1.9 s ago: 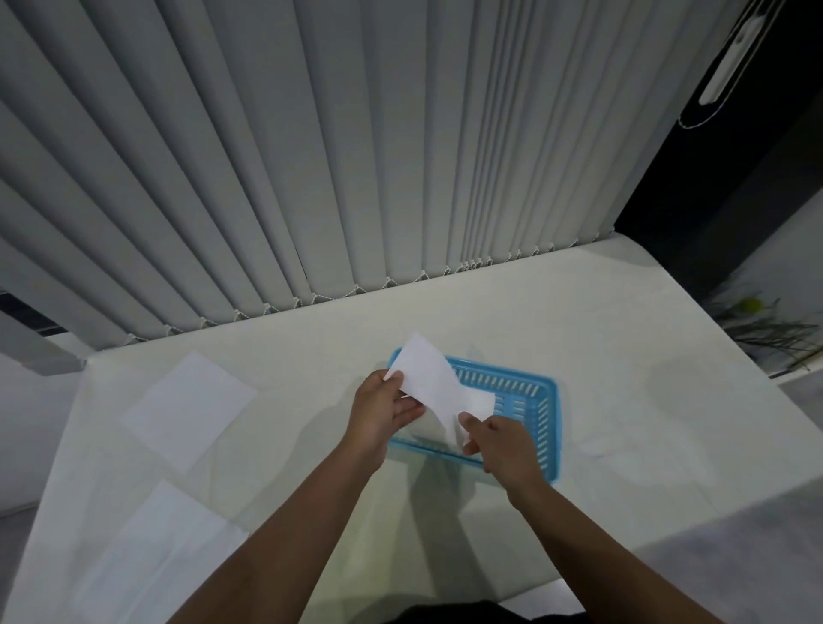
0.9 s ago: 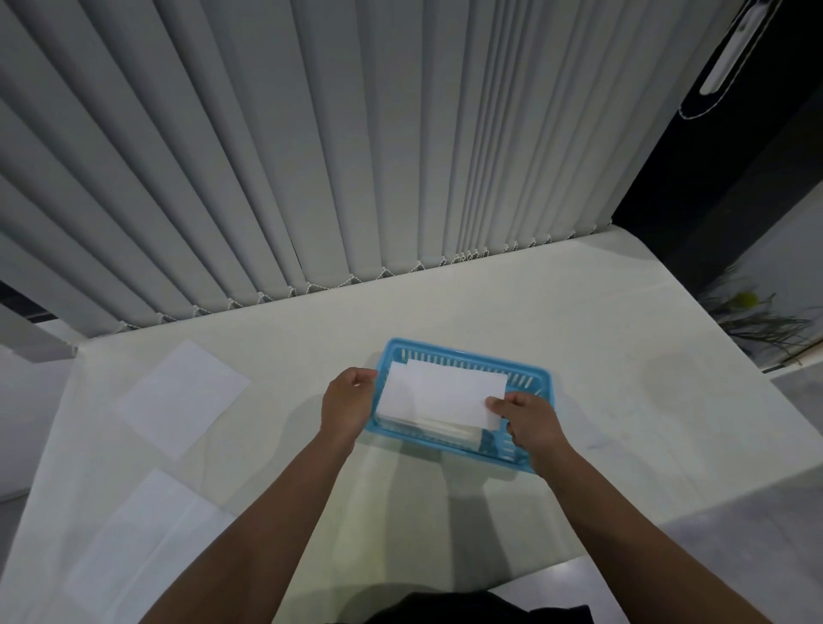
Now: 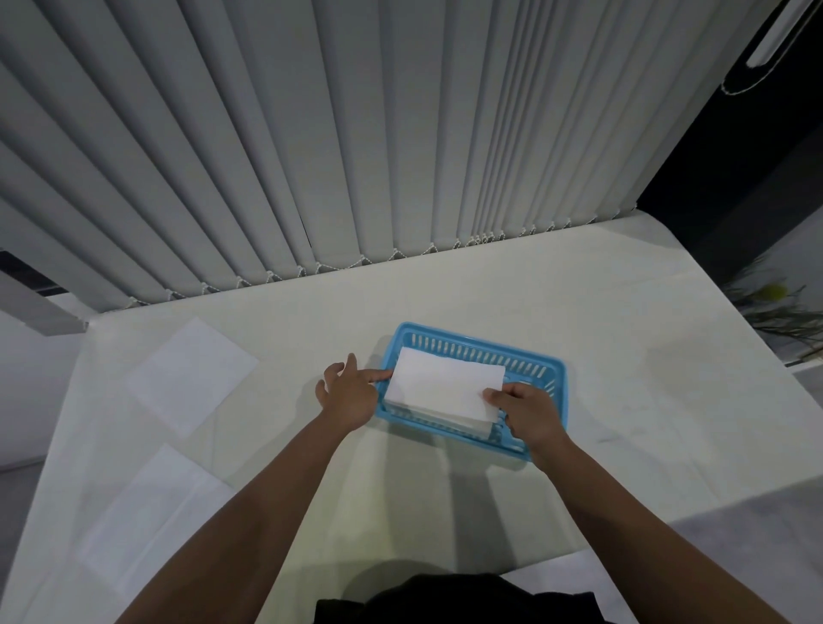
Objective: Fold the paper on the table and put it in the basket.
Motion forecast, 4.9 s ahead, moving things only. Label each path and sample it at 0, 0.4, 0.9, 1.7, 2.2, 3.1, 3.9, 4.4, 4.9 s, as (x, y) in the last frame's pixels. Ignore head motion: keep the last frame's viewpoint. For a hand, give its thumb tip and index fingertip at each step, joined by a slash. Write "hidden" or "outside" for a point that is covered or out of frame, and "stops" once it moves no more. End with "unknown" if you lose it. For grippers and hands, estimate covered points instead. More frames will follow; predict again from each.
blue plastic basket: (472, 391) (472, 391) (472, 391) (472, 391) (470, 391) (305, 430) stops
white paper sheet: (445, 385) (445, 386) (447, 387) (447, 387) (443, 389) (304, 418) (328, 404) stops
white paper sheet: (158, 525) (158, 525) (158, 525) (158, 525) (158, 525) (158, 525) (158, 525) (156, 535) (144, 534)
left hand: (360, 382)/(391, 368) (364, 383)/(390, 370) (388, 370)/(386, 343) (421, 373)/(402, 338) (382, 349)/(408, 366) (211, 381)/(240, 394) (101, 520)/(75, 502) (77, 524)/(82, 522) (113, 581)/(120, 541)
right hand: (487, 392)/(491, 402) (482, 395)/(489, 403) (502, 389)/(507, 386) (481, 395)/(502, 358) (525, 387)/(549, 379) (362, 424)/(396, 412) (153, 491)/(148, 457) (145, 475)/(126, 446) (162, 505)/(168, 508)

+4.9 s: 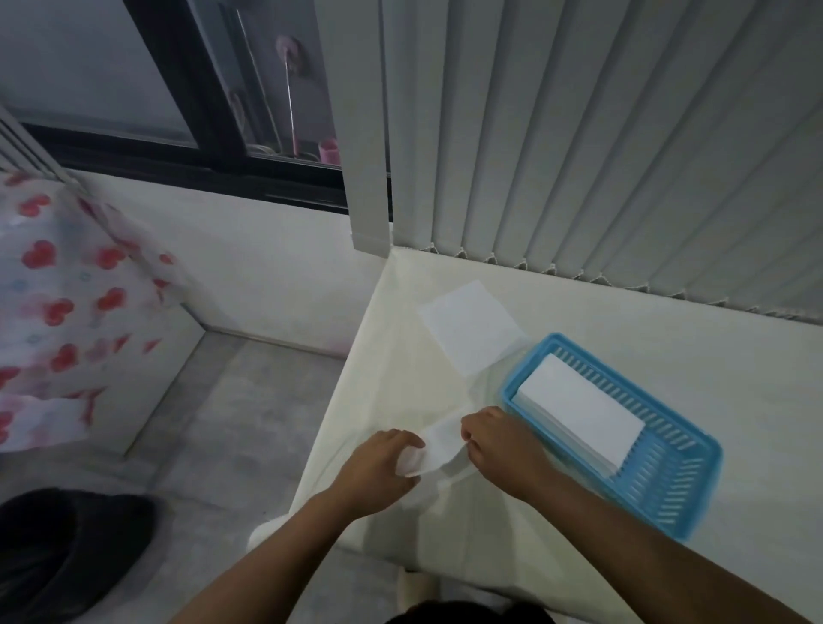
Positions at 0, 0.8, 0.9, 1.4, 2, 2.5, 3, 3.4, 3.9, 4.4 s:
white paper sheet: (438, 446) (439, 466) (438, 465) (447, 353) (558, 371) (586, 410) (581, 408) stops
left hand: (419, 473)/(421, 443) (438, 439)/(425, 436) (437, 440)/(425, 437) (451, 377)/(444, 360) (524, 344)/(531, 355) (518, 354)/(525, 356) (508, 363)/(527, 366) (509, 367)/(528, 368) (514, 367)/(531, 356) (569, 409)/(562, 364)
right hand: (468, 431)/(467, 436) (456, 460)/(466, 414) (461, 458)/(470, 414) (468, 389)/(464, 406) (592, 409)/(588, 413) (634, 439)/(638, 453) (643, 437)/(639, 440) (639, 435)/(632, 439) (637, 437)/(645, 434) (588, 432)/(621, 409)

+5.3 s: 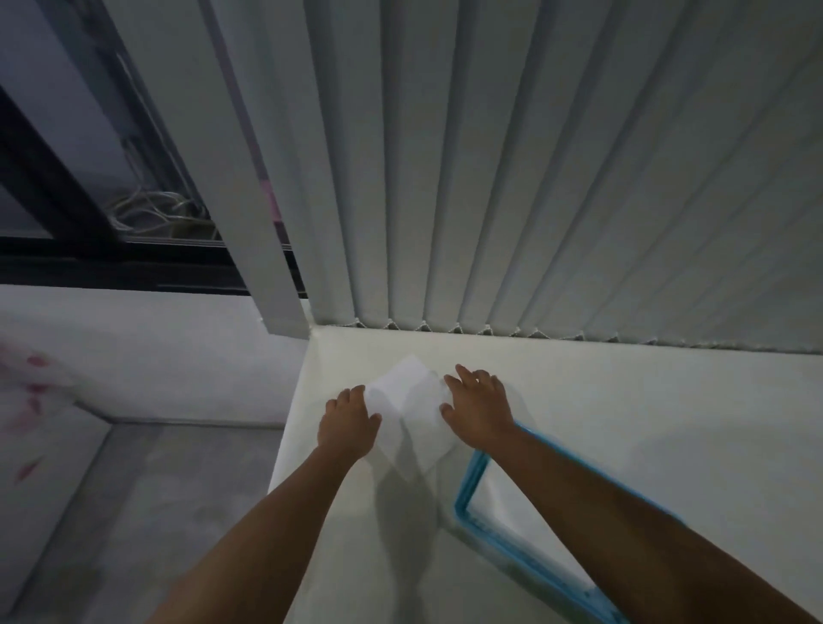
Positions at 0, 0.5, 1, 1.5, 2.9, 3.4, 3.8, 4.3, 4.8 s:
white paper sheet: (413, 414) (406, 412) (403, 411) (414, 422) (478, 466) (551, 508) (548, 513) (540, 510) (539, 511)
left hand: (378, 412)/(359, 387) (375, 406)/(366, 380) (364, 394)/(368, 384) (403, 407)/(397, 408) (449, 448)/(455, 447) (470, 480)/(479, 476) (456, 469)/(474, 459) (452, 475)/(471, 461) (461, 479)/(475, 456)
right hand: (443, 402)/(448, 377) (418, 389)/(421, 356) (415, 364)/(410, 367) (453, 412)/(440, 409) (509, 493)/(526, 523) (601, 537)/(602, 551) (611, 547)/(612, 558) (600, 540)/(598, 547) (603, 541)/(600, 542)

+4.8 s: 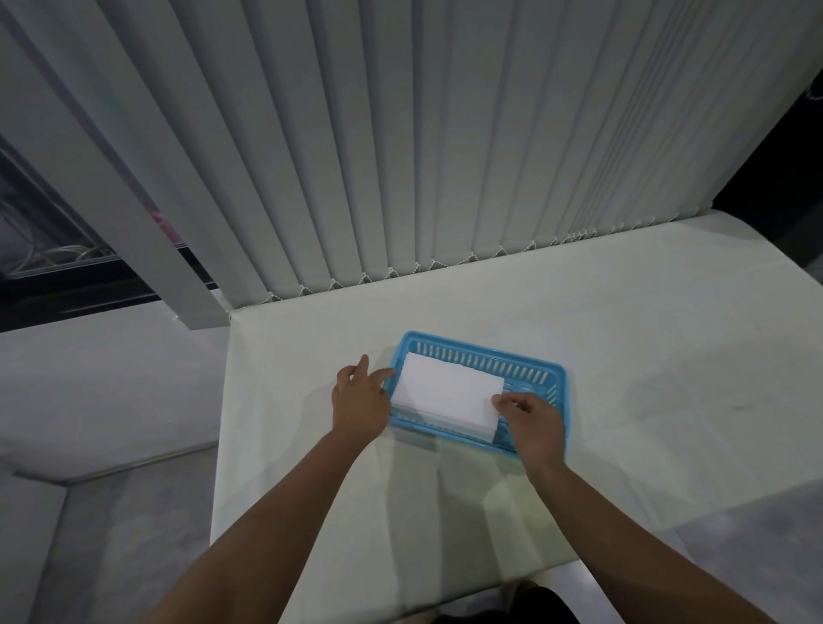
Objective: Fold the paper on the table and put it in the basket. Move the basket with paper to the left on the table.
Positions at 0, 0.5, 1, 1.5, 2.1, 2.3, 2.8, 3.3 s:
blue plastic basket: (476, 396) (476, 396) (476, 396) (480, 389) (586, 308) (628, 288) (675, 263) (673, 251)
white paper sheet: (447, 391) (448, 393) (448, 393) (456, 387) (569, 306) (613, 286) (666, 262) (666, 252)
left hand: (378, 386)/(390, 367) (437, 408)/(420, 364) (394, 361)/(380, 365) (401, 358)/(407, 362) (515, 286)/(509, 290) (562, 271)/(554, 276) (629, 260)/(609, 258) (639, 257)/(612, 254)
right hand: (497, 395)/(499, 398) (462, 422)/(480, 381) (537, 404)/(581, 393) (542, 395)/(561, 396) (652, 302)/(661, 310) (686, 276)/(689, 288) (723, 242)/(728, 256) (716, 227)/(717, 238)

